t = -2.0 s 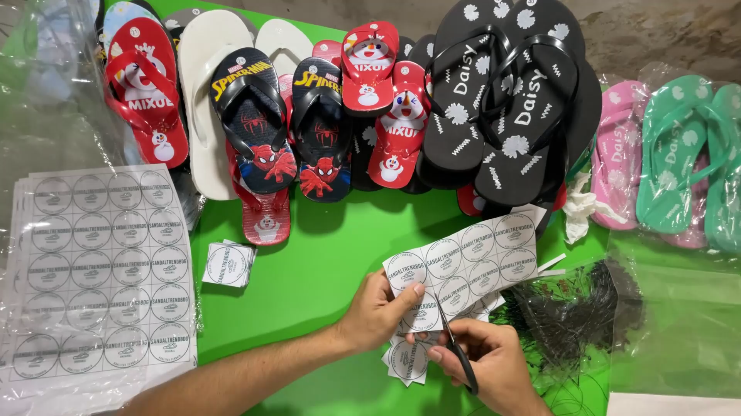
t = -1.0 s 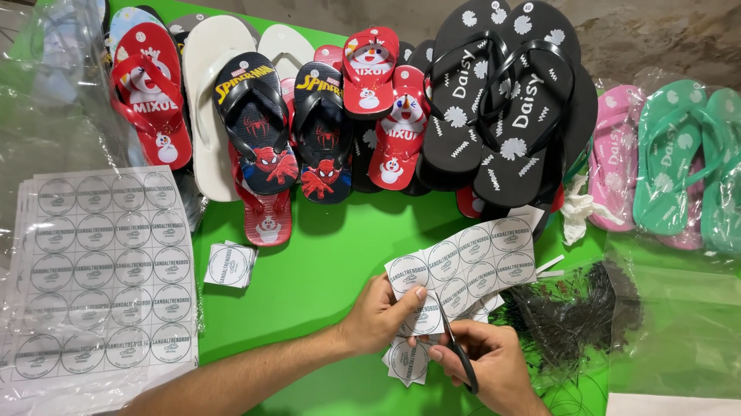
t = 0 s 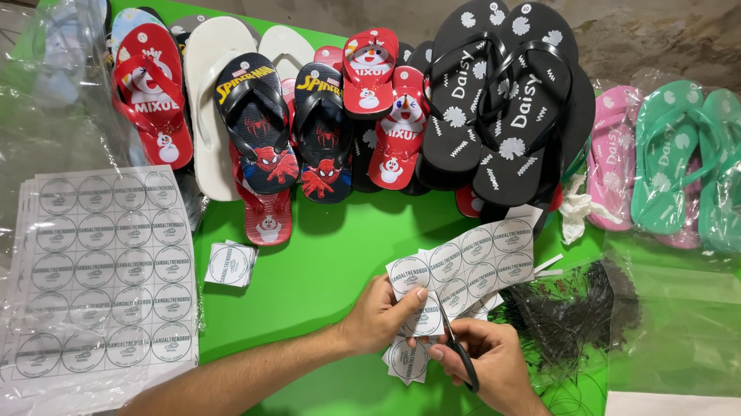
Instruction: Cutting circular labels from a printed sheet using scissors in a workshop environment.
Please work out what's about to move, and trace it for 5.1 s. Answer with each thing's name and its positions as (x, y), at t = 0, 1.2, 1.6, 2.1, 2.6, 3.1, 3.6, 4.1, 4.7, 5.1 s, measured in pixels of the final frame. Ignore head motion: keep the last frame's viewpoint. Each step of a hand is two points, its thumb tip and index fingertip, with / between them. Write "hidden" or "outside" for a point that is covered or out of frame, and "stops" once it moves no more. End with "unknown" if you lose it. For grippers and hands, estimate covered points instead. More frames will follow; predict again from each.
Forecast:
left hand: (430, 292)/(429, 312) (429, 292)/(429, 312) (426, 295)/(432, 299) (426, 299)/(414, 316) (425, 291)/(431, 288) (425, 293)/(431, 288) (425, 292)/(430, 288) (425, 293)/(428, 292) (426, 294)/(426, 298) (427, 296)/(426, 300)

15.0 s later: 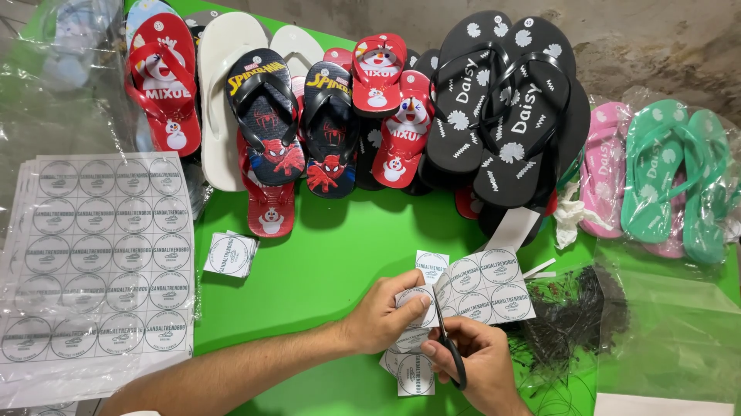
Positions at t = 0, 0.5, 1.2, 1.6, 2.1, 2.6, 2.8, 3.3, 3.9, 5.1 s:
black-handled scissors: (445, 339) (445, 339) (447, 340) (462, 339) (470, 335) (470, 333) (462, 334) (448, 347) stops
printed label sheet section: (472, 291) (473, 290) (495, 288) (492, 287) (471, 267) (456, 256) (443, 241) (421, 243) (418, 251) (409, 251)
small two-label paper strip: hidden hidden (411, 317) (417, 318) (421, 329) stops
left hand: (428, 297)/(414, 306) (428, 298)/(415, 307) (422, 307)/(437, 296) (423, 309)/(444, 282) (426, 293)/(431, 276) (416, 289)/(425, 260) (413, 283)/(425, 273) (419, 284)/(416, 269) (431, 299)/(431, 286) (423, 294)/(420, 285)
right hand: (422, 346)/(429, 341) (424, 345)/(427, 341) (425, 347)/(433, 343) (440, 345)/(445, 336) (447, 339)/(452, 330) (448, 336)/(453, 328) (439, 341)/(444, 330) (423, 354)/(432, 349) stops

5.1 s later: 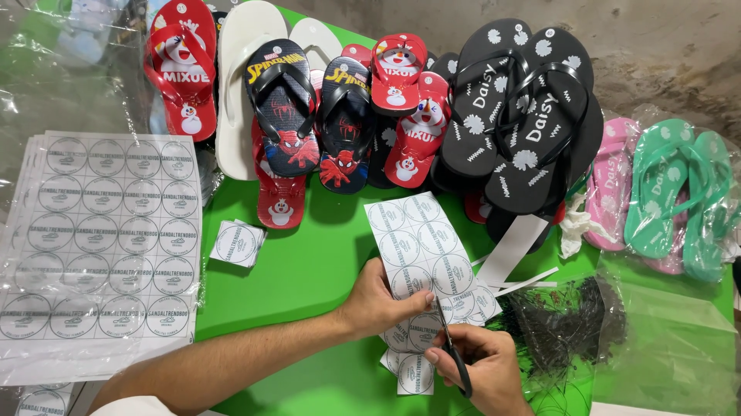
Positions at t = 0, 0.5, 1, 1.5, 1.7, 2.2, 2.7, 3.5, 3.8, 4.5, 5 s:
left hand: (432, 294)/(429, 286) (431, 293)/(429, 285) (432, 295)/(434, 284) (433, 296)/(437, 282) (433, 296)/(436, 283) (429, 288)/(431, 269) (430, 288)/(433, 270) (431, 292)/(434, 276) stops

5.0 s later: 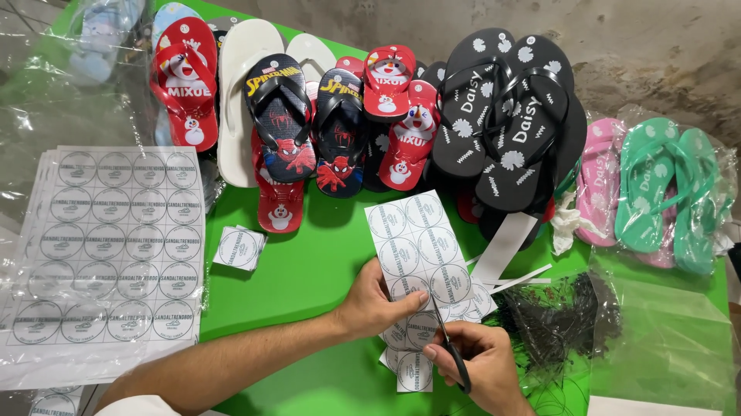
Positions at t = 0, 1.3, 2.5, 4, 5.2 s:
printed label sheet section: (418, 251) (424, 252) (425, 257) (427, 260) (430, 262)
left hand: (426, 293)/(429, 275) (430, 297)/(430, 280) (430, 304)/(434, 285) (435, 311)/(435, 280) (437, 315)/(436, 280)

